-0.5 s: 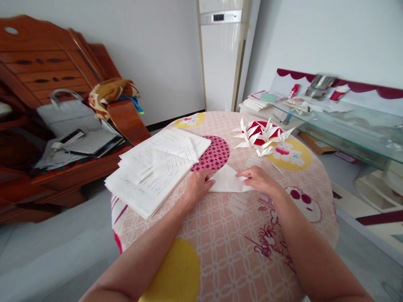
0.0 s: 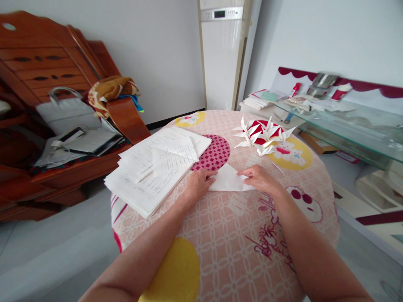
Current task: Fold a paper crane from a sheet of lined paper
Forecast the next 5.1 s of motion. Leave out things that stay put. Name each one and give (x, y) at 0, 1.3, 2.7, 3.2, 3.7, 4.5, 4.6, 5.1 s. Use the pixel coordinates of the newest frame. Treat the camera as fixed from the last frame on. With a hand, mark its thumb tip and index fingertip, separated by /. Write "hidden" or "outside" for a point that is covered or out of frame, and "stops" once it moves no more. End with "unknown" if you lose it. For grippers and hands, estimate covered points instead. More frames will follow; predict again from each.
left hand: (213, 178)/(216, 172) (214, 178)/(228, 172) (222, 186)/(230, 180) (222, 186)/(230, 180) (225, 189)/(229, 177) (196, 188)/(211, 174) (194, 178)/(209, 169) (211, 180)/(216, 167)
right hand: (247, 181)/(236, 175) (246, 181)/(236, 175) (245, 192)/(244, 193) (253, 181)/(255, 182) (239, 190)/(239, 190) (239, 191)/(240, 190) (239, 191)/(240, 190) (242, 175)/(240, 172)

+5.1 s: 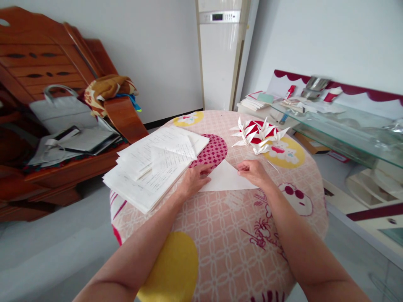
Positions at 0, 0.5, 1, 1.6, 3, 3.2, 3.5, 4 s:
square sheet of white lined paper: (225, 179) (220, 170) (219, 169) (220, 160) (223, 172) (223, 172) (223, 172) (220, 170)
left hand: (209, 178)/(214, 165) (207, 169)/(204, 172) (207, 168)/(203, 170) (205, 163)/(205, 156) (223, 201)/(223, 172) (223, 200)/(222, 171) (218, 196)/(222, 171) (203, 188)/(217, 177)
right hand: (239, 173)/(236, 170) (243, 168)/(243, 170) (236, 172)/(243, 177) (240, 160)/(241, 160) unknown

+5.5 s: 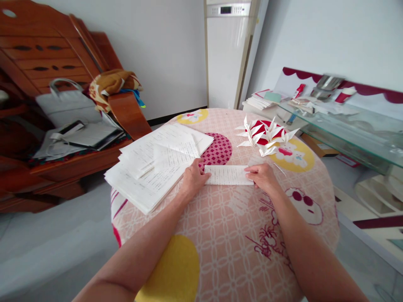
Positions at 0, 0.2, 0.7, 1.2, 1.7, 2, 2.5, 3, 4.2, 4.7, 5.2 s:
left hand: (207, 174)/(204, 161) (207, 174)/(207, 166) (207, 174)/(208, 170) (207, 174)/(208, 170) (207, 174)/(205, 168) (207, 173)/(204, 166) (207, 174)/(208, 169) (208, 176)/(222, 173) (214, 181)/(229, 178) stops
right hand: (248, 175)/(244, 170) (248, 175)/(244, 172) (248, 175)/(245, 171) (249, 175)/(245, 170) (248, 174)/(245, 171) (248, 175)/(245, 171) (248, 175)/(245, 171) (248, 174)/(243, 170) (248, 174)/(244, 169) (250, 173)/(247, 168) (238, 182)/(236, 185)

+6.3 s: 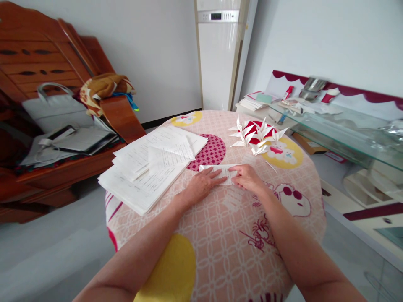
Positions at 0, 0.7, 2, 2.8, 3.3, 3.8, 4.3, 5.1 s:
left hand: (213, 183)/(226, 179) (197, 185)/(209, 189) (209, 174)/(214, 169) (203, 179)/(212, 169) (207, 188)/(218, 181) (207, 173)/(202, 180) (203, 171)/(202, 159) (204, 171)/(205, 167)
right hand: (234, 180)/(227, 170) (235, 180)/(228, 171) (236, 170)/(226, 161) (240, 167)/(240, 166) (246, 180)/(234, 182) (239, 176)/(242, 182) (239, 176)/(239, 160) (240, 176)/(237, 169)

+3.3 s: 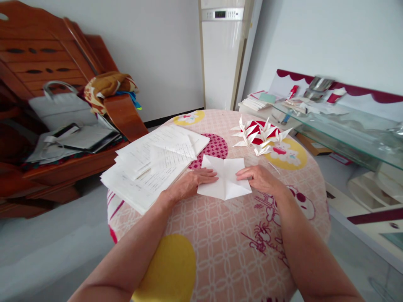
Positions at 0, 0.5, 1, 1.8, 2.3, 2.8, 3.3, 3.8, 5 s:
left hand: (209, 188)/(219, 182) (208, 173)/(203, 179) (204, 171)/(203, 159) (205, 171)/(207, 166) (205, 171)/(206, 166) (205, 171)/(206, 165) (205, 170)/(206, 165) (205, 169)/(212, 170) (214, 179)/(226, 177)
right hand: (248, 181)/(236, 182) (241, 177)/(244, 183) (242, 177)/(241, 160) (242, 177)/(239, 170) (242, 176)/(239, 169) (242, 176)/(239, 169) (242, 175)/(239, 169) (242, 176)/(239, 169) (229, 181)/(229, 184)

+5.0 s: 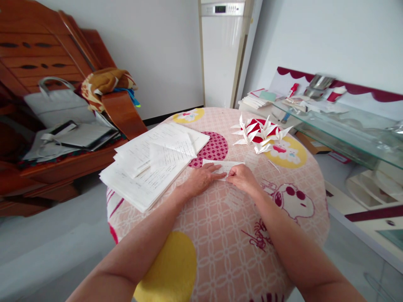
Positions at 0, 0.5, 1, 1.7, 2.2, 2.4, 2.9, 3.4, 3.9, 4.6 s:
square sheet of white lined paper: (224, 170) (224, 171) (224, 171) (222, 171) (222, 171) (220, 170) (216, 157) (220, 169) (221, 176) (221, 178)
left hand: (214, 177)/(226, 175) (214, 177)/(226, 175) (215, 182)/(225, 183) (189, 176)/(195, 181) (203, 171)/(202, 156) (201, 167)/(201, 167) (199, 159)/(197, 158) (199, 159)/(197, 156) (203, 162)/(202, 162) (209, 170)/(210, 171)
right hand: (229, 179)/(230, 182) (247, 183)/(248, 184) (235, 178)/(233, 178) (235, 176)/(235, 176) (243, 164)/(244, 161) (242, 164)/(242, 163) (239, 161)/(239, 157) (240, 163)/(241, 147) (237, 170)/(234, 164) (235, 169)/(233, 167)

